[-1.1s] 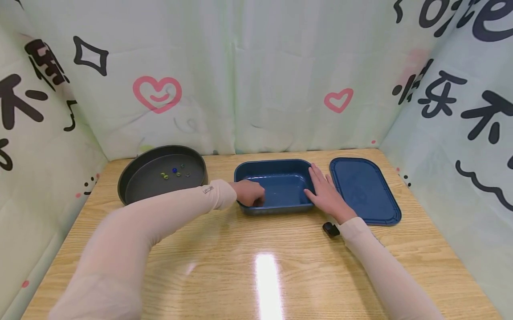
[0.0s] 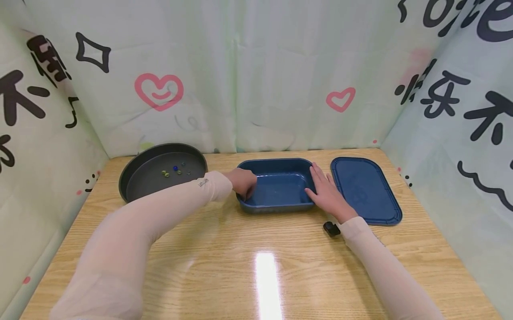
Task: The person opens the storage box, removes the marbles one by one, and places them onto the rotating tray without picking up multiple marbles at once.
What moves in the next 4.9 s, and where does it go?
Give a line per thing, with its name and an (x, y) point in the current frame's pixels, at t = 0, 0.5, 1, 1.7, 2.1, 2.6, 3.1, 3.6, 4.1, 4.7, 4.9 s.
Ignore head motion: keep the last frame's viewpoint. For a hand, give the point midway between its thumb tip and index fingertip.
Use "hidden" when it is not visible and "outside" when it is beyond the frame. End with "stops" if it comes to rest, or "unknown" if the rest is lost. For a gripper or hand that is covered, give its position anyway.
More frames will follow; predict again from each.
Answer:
red glass marble: hidden hidden (250, 172) (196, 146) (164, 141) (161, 155) (165, 164) stops
left hand: (253, 197) (262, 188) (260, 176) (209, 147) (177, 141) (171, 155) (176, 163) (175, 155) (233, 154) (261, 203) (260, 200)

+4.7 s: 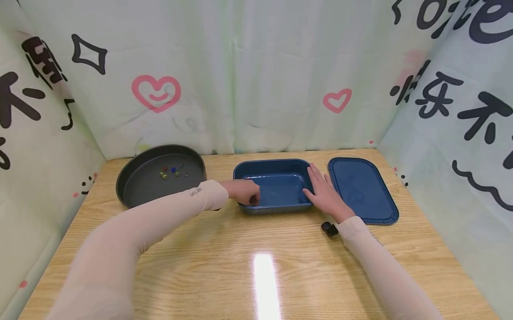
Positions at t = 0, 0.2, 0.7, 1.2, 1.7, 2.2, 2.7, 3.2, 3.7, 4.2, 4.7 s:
left hand: (259, 203) (258, 201) (278, 202) (283, 201) (288, 194) (303, 199) (308, 196) (310, 198) (307, 201) (295, 193) (281, 181)

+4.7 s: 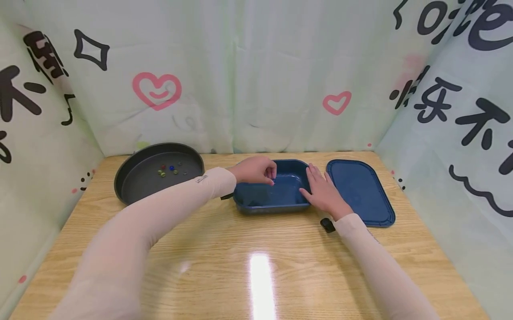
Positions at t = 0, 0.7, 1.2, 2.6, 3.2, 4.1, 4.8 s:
blue glass marble: hidden (221, 148) (180, 146) (170, 162) stops
left hand: (280, 182) (230, 151) (191, 147) (177, 160) (217, 143) (260, 203) (257, 202)

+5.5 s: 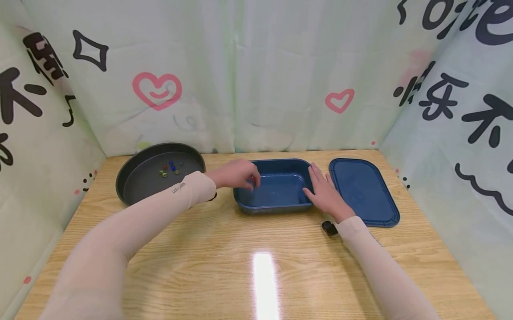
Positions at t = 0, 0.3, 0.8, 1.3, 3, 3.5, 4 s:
clear glass marble: hidden (249, 173) (209, 154) (163, 146) (152, 176) stops
left hand: (262, 188) (259, 177) (221, 156) (175, 146) (161, 173) (208, 158) (259, 197)

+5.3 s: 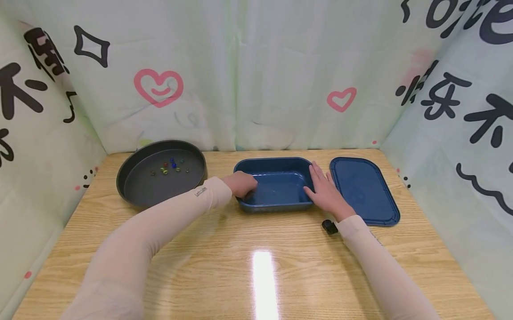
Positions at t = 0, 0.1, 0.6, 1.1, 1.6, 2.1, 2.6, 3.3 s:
green glass marble: hidden hidden hidden (253, 173) (212, 145) (177, 153) (176, 172) (172, 180)
left hand: (254, 194) (253, 193) (255, 190) (262, 176) (222, 146) (187, 154) (184, 177) (179, 181)

